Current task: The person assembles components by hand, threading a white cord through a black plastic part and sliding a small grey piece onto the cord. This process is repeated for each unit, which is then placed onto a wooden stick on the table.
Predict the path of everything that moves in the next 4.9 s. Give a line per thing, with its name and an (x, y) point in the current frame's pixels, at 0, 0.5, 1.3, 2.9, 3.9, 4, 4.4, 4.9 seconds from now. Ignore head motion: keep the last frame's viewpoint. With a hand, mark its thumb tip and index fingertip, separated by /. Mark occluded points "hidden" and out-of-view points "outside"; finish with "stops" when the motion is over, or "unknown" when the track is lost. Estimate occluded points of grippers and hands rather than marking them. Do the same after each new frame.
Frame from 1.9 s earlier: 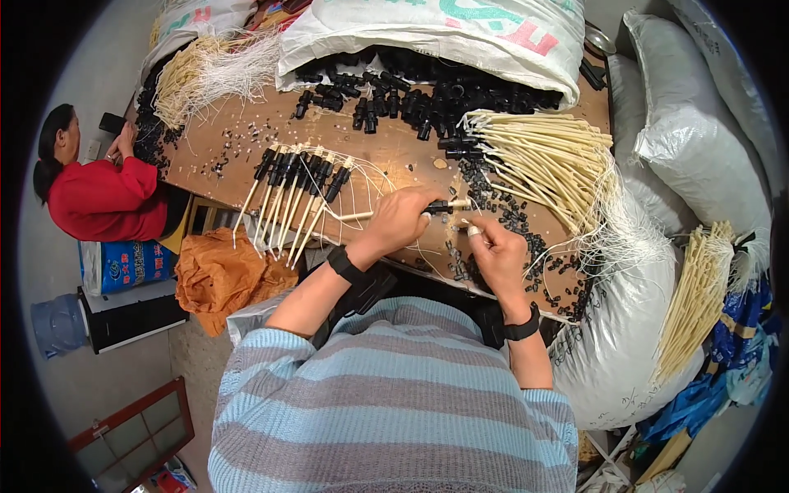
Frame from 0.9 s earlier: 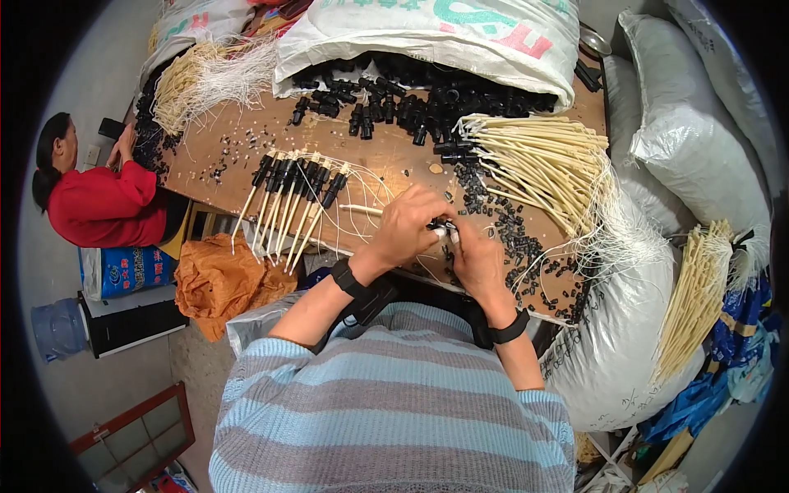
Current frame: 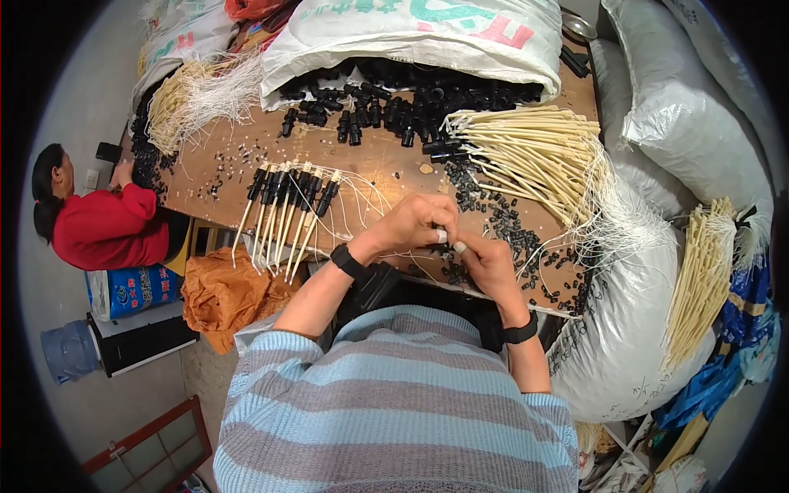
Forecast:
cream stick with white cord: (413, 243) (433, 237) (417, 227) (308, 227) stops
black plastic tube fitting: (444, 246) (461, 238) (455, 233) (328, 194) (310, 196) stops
cream stick with white cord: hidden hidden hidden hidden (501, 202) (501, 203) (471, 193) (419, 227)
black plastic tube fitting: hidden hidden hidden hidden (429, 166) (425, 170) (404, 181) (459, 244)
left hand: (442, 238)/(448, 240) (433, 200)/(440, 194) (449, 230)/(465, 209) (368, 210)/(375, 179) (417, 168)/(436, 157) (414, 169)/(433, 159) (407, 190)/(413, 173) (439, 239)/(456, 230)
right hand: (461, 248)/(452, 236) (477, 230)/(474, 228) (479, 225)/(473, 215) (395, 270)/(393, 259) (532, 228)/(539, 225) (532, 226)/(539, 224) (503, 228)/(501, 217) (466, 232)/(468, 227)

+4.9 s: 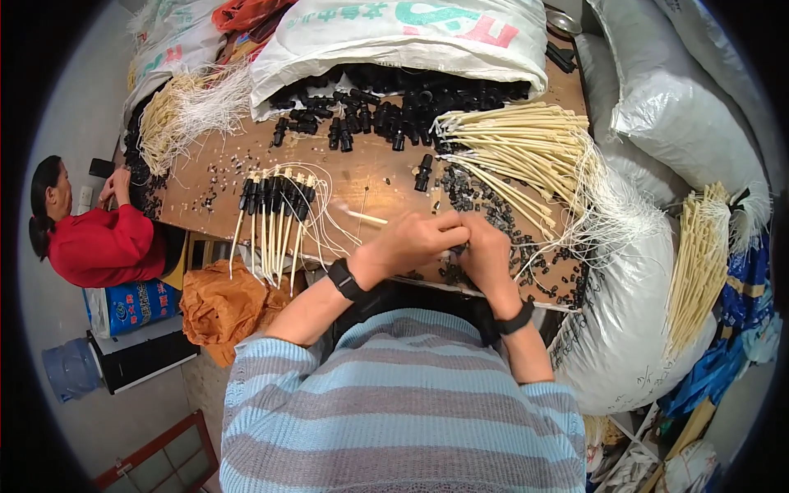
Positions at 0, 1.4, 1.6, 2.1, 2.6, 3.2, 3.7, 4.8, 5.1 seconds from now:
cream stick with white cord: (413, 229) (389, 234) (390, 237) (412, 251) (417, 251) (419, 248) (423, 232) (397, 240) (380, 239)
black plastic tube fitting: (454, 244) (434, 234) (432, 239) (439, 250) (447, 252) (448, 251) (451, 236) (436, 236) (431, 240)
left hand: (434, 241)/(450, 231) (416, 238)/(437, 221) (421, 246)/(445, 226) (432, 224)/(435, 213) (407, 207)/(414, 197) (431, 216)/(442, 206) (446, 234)/(458, 224) (434, 244)/(444, 229) (425, 244)/(429, 230)
right hand: (460, 233)/(462, 227) (450, 239)/(447, 230) (445, 245)/(439, 232) (454, 245)/(451, 237) (467, 245)/(465, 242) (466, 241)/(464, 242) (465, 236)/(463, 231) (466, 255)/(450, 234) (446, 239)/(447, 233)

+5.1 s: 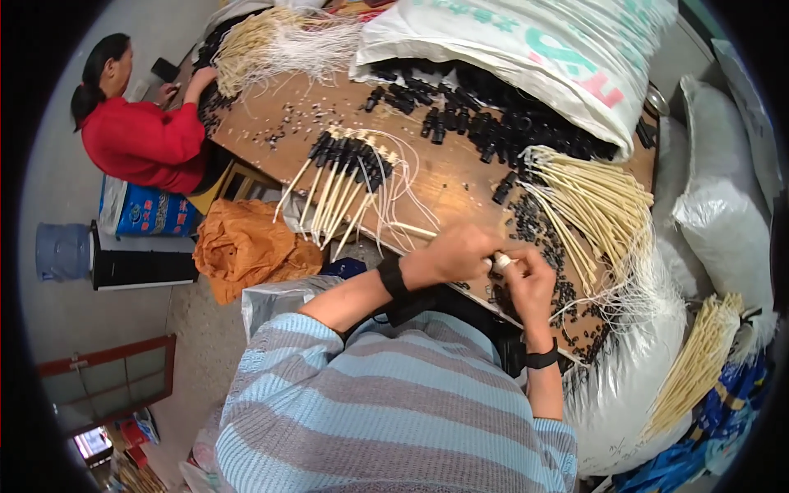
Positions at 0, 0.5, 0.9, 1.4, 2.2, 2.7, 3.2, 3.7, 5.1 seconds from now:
cream stick with white cord: (444, 238) (386, 203) (352, 205) stops
black plastic tube fitting: (485, 255) (428, 192) (371, 180) stops
cream stick with white cord: hidden hidden (556, 223) (556, 228) (550, 224) (514, 228) (510, 264) (515, 251) (477, 236)
black plastic tube fitting: (504, 187) (504, 187) (504, 187) (504, 187) (492, 179) (472, 185) (492, 246) (496, 237) (485, 239)
left hand: (481, 257)/(489, 245) (417, 194)/(425, 182) (452, 214)/(471, 194) (480, 248)/(520, 250) (486, 183)/(499, 174) (462, 193)/(471, 181) (474, 232)/(486, 234) (493, 243)/(510, 239) (465, 236)/(484, 228)
right hand: (503, 260)/(505, 255) (495, 220)/(504, 197) (548, 253)/(558, 241) (570, 266)/(577, 256) (563, 253)/(568, 248) (524, 256)/(521, 246) (502, 265)/(505, 249) (540, 264)/(552, 240) (501, 253)/(502, 246)

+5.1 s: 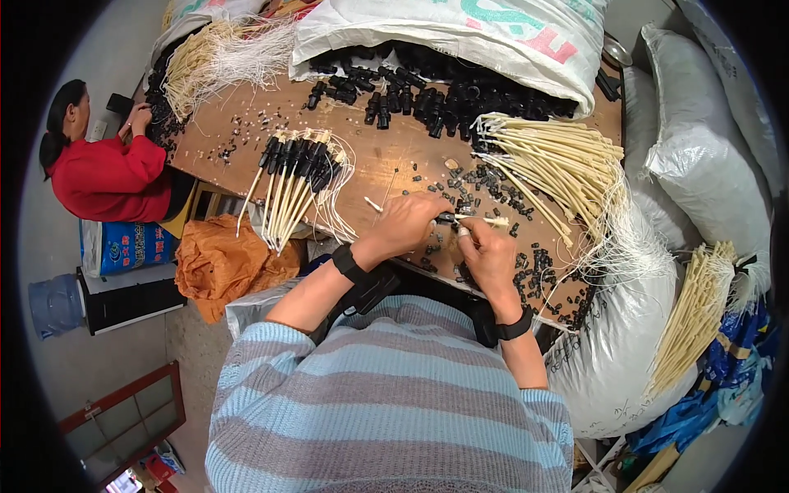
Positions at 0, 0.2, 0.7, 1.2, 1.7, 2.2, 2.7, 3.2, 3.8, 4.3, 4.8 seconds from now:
cream stick with white cord: (438, 216) (444, 225) (431, 228) (416, 240) (423, 230) (435, 226) (435, 231) (409, 223) (313, 194) (302, 208) (302, 208)
black plastic tube fitting: (445, 218) (449, 226) (443, 231) (448, 241) (458, 229) (458, 226) (463, 233) (447, 232) (334, 162) (324, 179) (324, 179)
cream stick with white cord: hidden hidden hidden hidden hidden hidden hidden hidden hidden (515, 188) (476, 202)
left hand: (426, 218)/(444, 207) (429, 226)/(450, 214) (437, 227)/(446, 224) (402, 194)/(417, 180) (462, 220)/(465, 209) (455, 224)/(461, 214) (449, 240)/(471, 223) (444, 231)/(449, 226) (362, 154)/(368, 125) (401, 156)/(416, 144) (405, 171)/(408, 157)
right hand: (464, 230)/(464, 222) (460, 233)/(461, 223) (453, 237)/(455, 225) (468, 235)/(464, 231) (470, 225)/(463, 223) (469, 230)/(467, 225) (493, 233)/(488, 225) (457, 233)/(461, 226) (492, 218)/(495, 208) (539, 219)/(544, 214) (499, 238)/(497, 225)

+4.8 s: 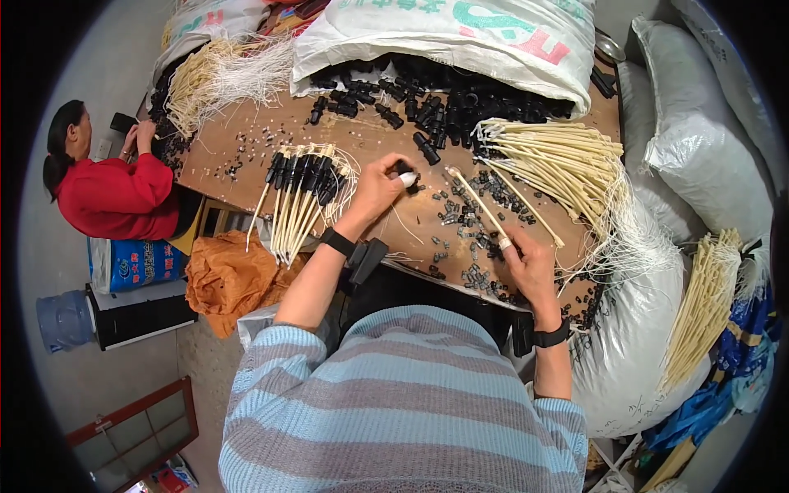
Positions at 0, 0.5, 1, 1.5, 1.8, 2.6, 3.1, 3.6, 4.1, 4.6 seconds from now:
cream stick with white cord: (482, 208) (459, 224) (443, 230) (436, 215) (420, 221) (428, 245) (435, 255) (451, 230) (438, 239) (418, 232)
black plastic tube fitting: (407, 176) (419, 195) (474, 232) (444, 212) (442, 219) (449, 247) (465, 246) (467, 233) (476, 243) (462, 240)
left hand: (410, 181)/(413, 167) (410, 203)/(427, 186) (461, 241)/(479, 234) (442, 226)/(450, 213) (428, 224)/(447, 208) (445, 238)/(452, 237) (445, 212)/(456, 195) (459, 230)/(472, 221) (462, 247)/(485, 227) (452, 238)/(457, 232)
right hand: (505, 242)/(503, 230) (483, 253)/(480, 236) (489, 240)/(491, 224) (461, 246)/(463, 232) (474, 235)/(473, 227) (459, 246)/(454, 235) (480, 237)/(477, 233) (483, 233)/(481, 227) (500, 236)/(494, 228) (472, 244)/(474, 230)

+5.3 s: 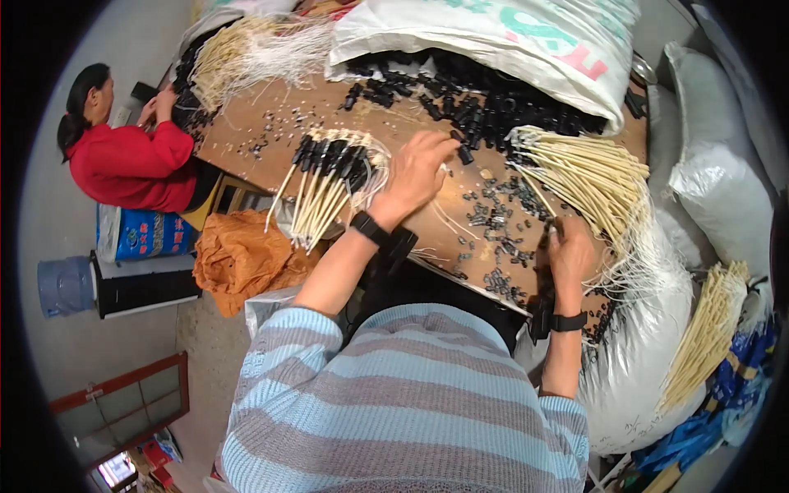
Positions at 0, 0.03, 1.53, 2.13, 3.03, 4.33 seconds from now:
cream stick with white cord: (539, 196) (542, 201) (465, 215) (441, 222) (449, 241) (451, 236)
black plastic tube fitting: (461, 149) (460, 150) (472, 212) (478, 231) (475, 247) (486, 241)
left hand: (436, 163)/(452, 142) (440, 160)/(456, 141) (463, 223)/(475, 208) (462, 235)/(481, 223) (456, 202)/(473, 188) (483, 228)/(498, 220)
right hand: (551, 231)/(556, 223) (555, 233)/(560, 225) (492, 246)/(494, 237) (492, 246)/(491, 232) (492, 247)/(492, 242) (491, 234)/(486, 235)

